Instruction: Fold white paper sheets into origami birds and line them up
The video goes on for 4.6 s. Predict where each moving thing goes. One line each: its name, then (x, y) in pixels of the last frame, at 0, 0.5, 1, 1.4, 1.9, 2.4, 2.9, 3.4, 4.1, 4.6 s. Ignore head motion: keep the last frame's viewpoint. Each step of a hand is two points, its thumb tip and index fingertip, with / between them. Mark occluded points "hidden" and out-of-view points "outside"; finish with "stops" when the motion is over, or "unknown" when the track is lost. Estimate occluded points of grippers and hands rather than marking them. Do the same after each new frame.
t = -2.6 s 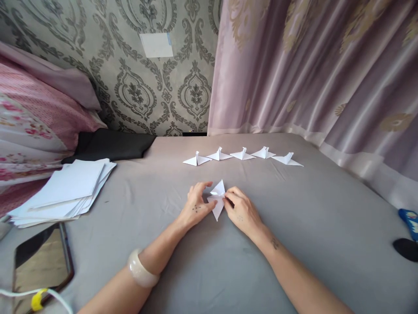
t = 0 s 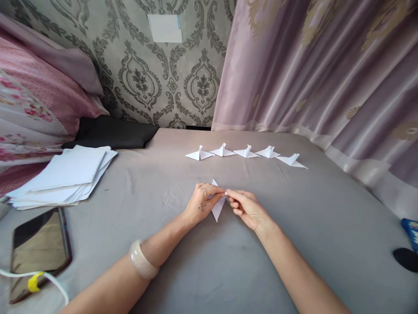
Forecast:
white origami bird: (218, 201) (218, 201) (219, 200) (219, 201) (218, 200) (217, 200) (217, 196) (216, 192) (208, 188) (171, 149)
left hand: (225, 194)/(229, 195) (226, 195)/(231, 196) (226, 195)/(231, 197) (226, 195)/(229, 198) (225, 193)/(227, 196) (224, 193)/(227, 196) (215, 194)/(222, 181) (204, 188)/(203, 175) (203, 188)/(201, 190) (171, 150)/(167, 152)
right hand: (226, 191)/(230, 197) (227, 192)/(230, 198) (228, 193)/(231, 198) (228, 193)/(233, 200) (229, 195)/(229, 194) (230, 194)/(228, 197) (233, 196)/(230, 194) (228, 208)/(219, 194) (237, 201)/(232, 190) (235, 196)/(230, 188)

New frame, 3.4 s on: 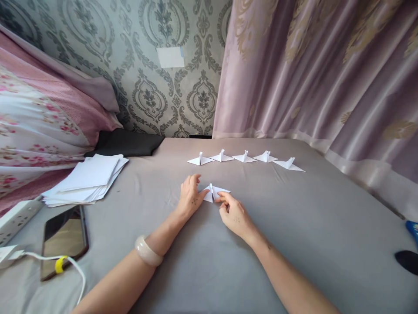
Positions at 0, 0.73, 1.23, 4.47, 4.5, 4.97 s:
white origami bird: (213, 193) (206, 189) (174, 156) (177, 158) stops
white square paper sheet: (91, 174) (91, 174) (91, 174) (91, 174) (91, 174) (98, 167)
left hand: (203, 189)/(202, 178) (202, 189)/(200, 192) (175, 156)/(171, 158) unknown
right hand: (224, 207)/(216, 194) (233, 201)/(229, 191) (231, 197)/(228, 190) (229, 197)/(227, 192) stops

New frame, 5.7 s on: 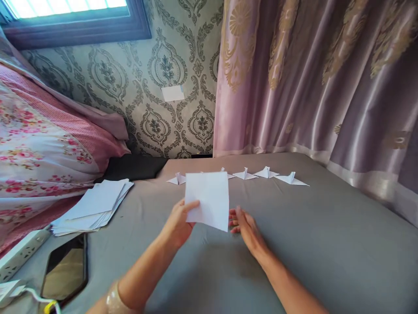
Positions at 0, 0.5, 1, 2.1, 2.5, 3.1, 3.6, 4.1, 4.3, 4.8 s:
white square paper sheet: (208, 200) (217, 217) (215, 214) (212, 216) (209, 216) (212, 212) stops
left hand: (200, 202)/(200, 198) (209, 214)/(200, 204) (199, 222)/(207, 214) (201, 206)/(200, 204) (196, 209)/(200, 207) (201, 223)/(210, 226) (205, 219)/(202, 228) (202, 218)/(200, 226) (202, 217)/(200, 226) (202, 221)/(200, 228)
right hand: (238, 207)/(228, 214) (232, 220)/(236, 203) (238, 219)/(229, 214) (235, 209)/(235, 208) (235, 224)/(228, 220) (238, 233)/(224, 214) (234, 219)/(236, 225) (232, 216)/(239, 224) (234, 215)/(239, 224) (236, 217)/(239, 225)

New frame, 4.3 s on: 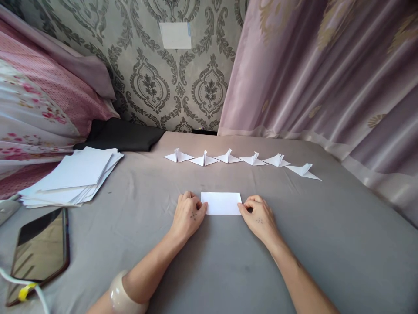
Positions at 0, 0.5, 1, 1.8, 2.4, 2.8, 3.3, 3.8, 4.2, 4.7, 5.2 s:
left hand: (204, 203)/(201, 212) (204, 207)/(201, 215) (204, 208)/(202, 216) (201, 206)/(201, 210) (206, 214)/(210, 212) (199, 216)/(208, 214) (195, 210)/(201, 206) (216, 213)/(211, 198) (221, 215)/(225, 210) (201, 211)/(217, 197) (209, 211)/(207, 216)
right hand: (240, 204)/(245, 214) (241, 207)/(244, 215) (242, 211)/(245, 217) (244, 211)/(243, 210) (219, 234)/(211, 214) (230, 230)/(225, 220) (243, 219)/(249, 227) (235, 217)/(239, 214) (238, 216)/(241, 208) (250, 219)/(233, 207) (242, 213)/(237, 213)

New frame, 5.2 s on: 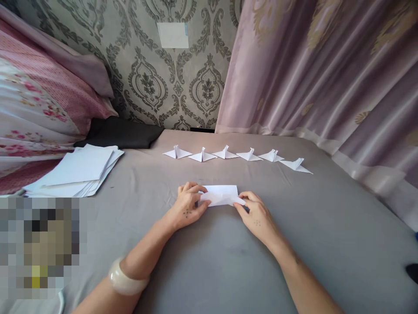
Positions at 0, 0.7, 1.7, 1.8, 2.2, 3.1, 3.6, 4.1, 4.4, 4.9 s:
white square paper sheet: (220, 195) (220, 196) (220, 192) (218, 192) (219, 188) (223, 192) (217, 191) (218, 193) (215, 190) (207, 193)
left hand: (208, 201)/(206, 206) (209, 197)/(209, 193) (218, 189)/(220, 188) (215, 187)/(216, 187) (205, 183)/(200, 182) (210, 187)/(208, 190) (210, 189)/(206, 189) (207, 188)/(206, 193) (203, 185)/(203, 189) (193, 175)/(189, 172)
right hand: (238, 203)/(233, 204) (234, 196)/(240, 208) (224, 204)/(230, 213) (225, 205)/(231, 213) (235, 199)/(233, 193) (242, 196)/(237, 186) (256, 196)/(252, 179) (261, 198)/(253, 180) (240, 204)/(235, 190) (229, 204)/(225, 193)

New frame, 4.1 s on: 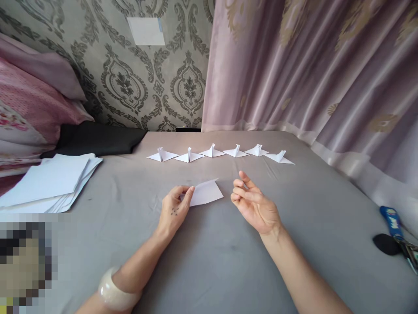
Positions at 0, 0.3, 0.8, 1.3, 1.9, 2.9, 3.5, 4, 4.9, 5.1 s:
white square paper sheet: (205, 193) (202, 190) (196, 194) stops
left hand: (194, 188)/(193, 194) (189, 186)/(190, 190) (179, 177)/(175, 174) (199, 219)/(204, 204) (179, 211)/(188, 211) (204, 208)/(203, 214) (207, 203)/(202, 211) stops
right hand: (246, 193)/(238, 176) (228, 201)/(222, 188) (218, 202)/(214, 192) (223, 200)/(222, 185) (220, 209)/(211, 203) (219, 212)/(215, 214) (217, 208)/(217, 213) (218, 208)/(217, 214) (224, 209)/(224, 212) (225, 204)/(220, 203)

